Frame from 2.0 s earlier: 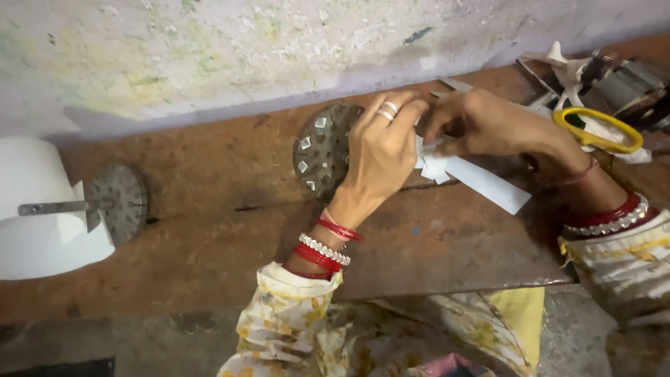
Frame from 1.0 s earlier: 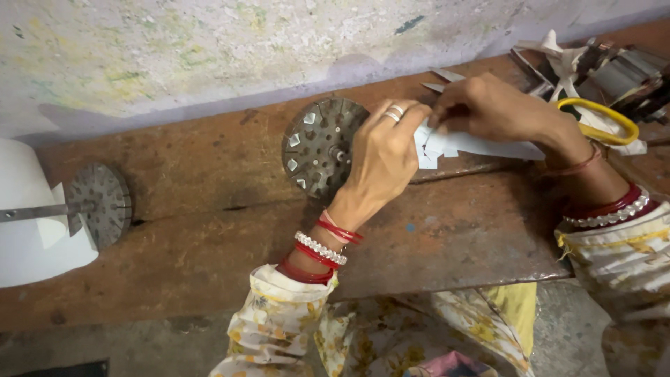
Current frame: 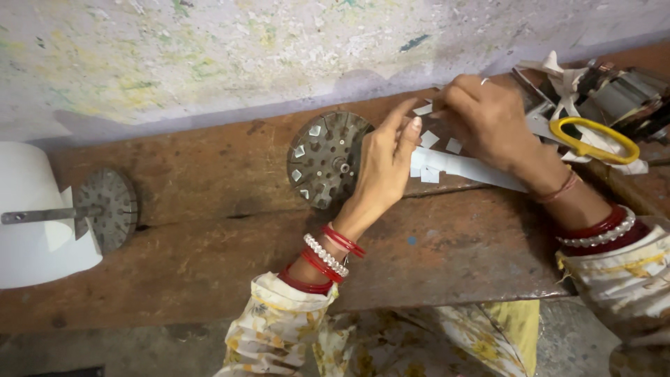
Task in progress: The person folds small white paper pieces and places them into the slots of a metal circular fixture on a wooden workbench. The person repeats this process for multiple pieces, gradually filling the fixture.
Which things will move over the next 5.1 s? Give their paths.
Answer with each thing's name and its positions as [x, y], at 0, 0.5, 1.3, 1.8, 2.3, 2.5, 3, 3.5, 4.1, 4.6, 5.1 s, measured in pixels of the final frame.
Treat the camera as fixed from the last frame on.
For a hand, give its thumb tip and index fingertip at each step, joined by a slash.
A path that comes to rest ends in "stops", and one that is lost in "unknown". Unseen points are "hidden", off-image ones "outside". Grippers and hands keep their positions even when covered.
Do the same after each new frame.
small white paper square: [423, 109] [413, 114] [421, 128] [419, 130] [423, 125] [426, 127] [426, 129] [422, 133] [425, 134] [430, 134] [417, 126]
left hand: [418, 120]/[414, 100] [410, 121]/[414, 118] [415, 125]/[416, 116] [414, 128]/[417, 118] [416, 124]/[423, 113] [419, 126]/[422, 114] [419, 126]/[423, 116] [415, 131]/[418, 120] [417, 135]/[423, 121] [426, 136]/[425, 121] [410, 130]/[406, 113]
right hand: [436, 112]/[446, 105] [434, 105]/[430, 106] [428, 128]/[421, 123] [424, 131]/[421, 125] [434, 123]/[426, 122] [437, 120]/[427, 120] [435, 129]/[426, 126] [428, 132]/[423, 126] [428, 130]/[423, 126] [431, 128]/[428, 127] [431, 121]/[425, 113]

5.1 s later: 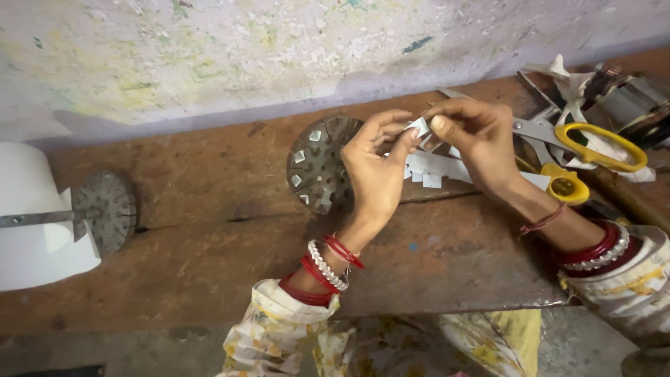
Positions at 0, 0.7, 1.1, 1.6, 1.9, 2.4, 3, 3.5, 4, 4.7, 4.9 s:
small white paper square: [420, 128] [426, 137] [419, 125] [419, 128] [423, 132] [421, 133] [427, 142] [422, 132] [426, 141] [428, 125] [429, 123]
left hand: [412, 133]/[409, 115] [427, 140]/[425, 121] [413, 131]/[408, 106] [424, 136]/[419, 113] [417, 131]/[414, 122] [413, 132]/[411, 123] [420, 138]/[418, 128] [413, 132]/[411, 123] [419, 138]/[418, 128] [418, 132]/[414, 121] [425, 136]/[418, 123]
right hand: [434, 123]/[428, 114] [432, 128]/[428, 128] [442, 116]/[427, 115] [428, 119]/[436, 116] [434, 129]/[438, 120] [433, 125]/[430, 123] [434, 133]/[436, 131] [442, 114]/[434, 114] [431, 132]/[435, 134] [427, 135]/[428, 125] [433, 123]/[432, 111]

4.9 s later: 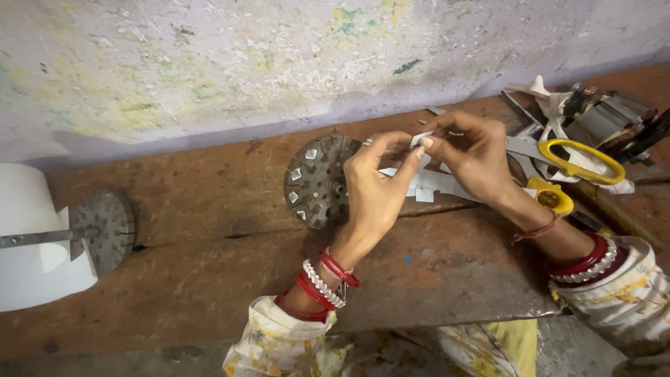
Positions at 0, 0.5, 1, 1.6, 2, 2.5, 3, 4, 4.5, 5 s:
small white paper square: [421, 139] [416, 140] [415, 145] [416, 147] [421, 153] [418, 154] [419, 155] [415, 149] [417, 152] [425, 149]
right hand: [424, 139]/[423, 128] [423, 139]/[423, 128] [421, 143]/[422, 138] [432, 137]/[424, 140] [432, 144]/[423, 151] [425, 154]/[416, 148] [424, 152]/[417, 150] [427, 142]/[421, 138] [424, 147]/[420, 145] [433, 139]/[431, 140]

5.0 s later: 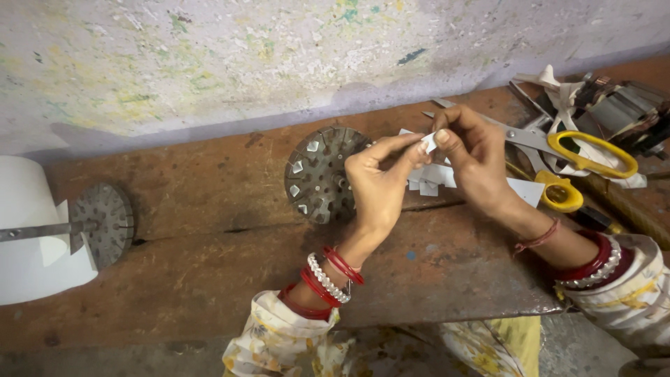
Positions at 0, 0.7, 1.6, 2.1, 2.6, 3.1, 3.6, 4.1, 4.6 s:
small white paper square: [429, 142] [418, 136] [419, 137] [418, 135] [417, 133] [416, 138] [420, 136] [421, 151] [426, 150]
left hand: [423, 145]/[423, 130] [410, 140]/[408, 128] [409, 140]/[401, 115] [410, 144]/[407, 132] [410, 142]/[407, 129] [413, 144]/[408, 132] [412, 145]/[411, 131] [416, 149]/[420, 138] [417, 152]/[416, 147]
right hand: [437, 132]/[435, 133] [429, 138]/[424, 130] [424, 147]/[427, 120] [425, 138]/[429, 128] [427, 135]/[431, 122] [426, 141]/[428, 131] [424, 141]/[429, 127] [428, 148]/[429, 139] [434, 144]/[432, 139]

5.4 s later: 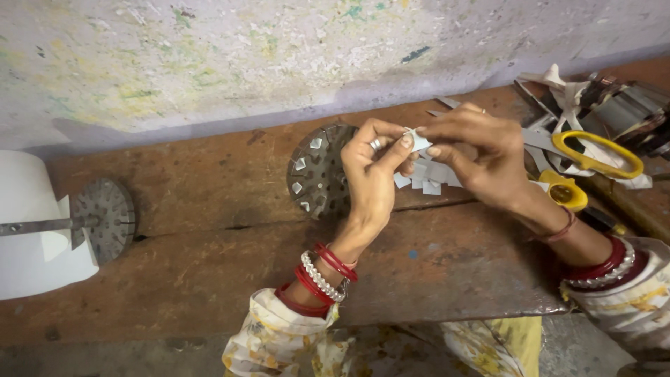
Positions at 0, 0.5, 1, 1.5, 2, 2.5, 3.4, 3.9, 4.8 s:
small white paper square: [418, 139] [419, 141] [421, 137] [430, 138] [436, 129] [440, 115] [442, 124] hidden hidden
slotted metal disc with paper inserts: [332, 172] [332, 172] [332, 172] [332, 172] [332, 172] [332, 172] [332, 172] [332, 172] [314, 180]
left hand: [409, 137]/[408, 136] [411, 140]/[410, 135] [413, 138]/[416, 131] [424, 142]/[425, 131] [432, 128]/[434, 121] [432, 119]/[430, 112] [436, 122]/[434, 117] [428, 126]/[431, 120] [428, 132]/[429, 135]
right hand: [430, 150]/[425, 131] [436, 143]/[431, 135] [443, 137]/[431, 139] [439, 137]/[437, 127] [443, 122]/[444, 124] [450, 126]/[447, 113] [457, 126]/[452, 117] [454, 125]/[456, 117] [454, 133]/[453, 126]

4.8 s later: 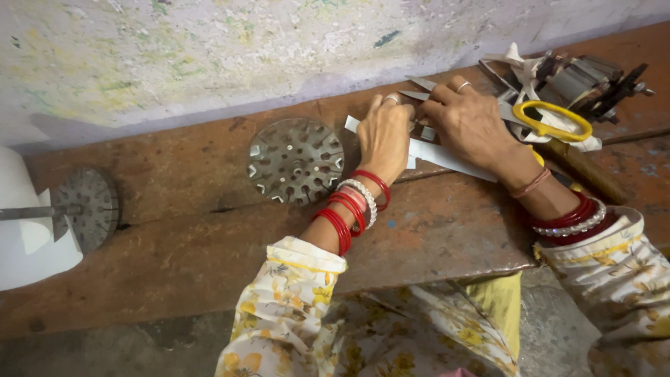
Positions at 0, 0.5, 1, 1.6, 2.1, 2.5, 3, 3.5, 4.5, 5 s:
small white paper square: hidden hidden hidden [409, 101] [416, 104] [419, 105] [416, 105] [411, 110] [413, 121] [407, 114]
left hand: [406, 119]/[407, 123] [406, 128]/[409, 123] [406, 130]/[408, 123] [411, 110]/[404, 88] [420, 119]/[412, 93] [418, 117]/[416, 99] [412, 119]/[412, 101] [406, 117]/[401, 104] [406, 124]/[409, 113] [401, 121]/[402, 111]
right hand: [431, 120]/[429, 113] [433, 133]/[425, 119] [429, 127]/[429, 124] [425, 100]/[424, 95] [439, 103]/[434, 98] [440, 106]/[431, 101] [426, 110]/[424, 95] [420, 117]/[422, 101] [423, 117]/[421, 107] [419, 120]/[415, 112]

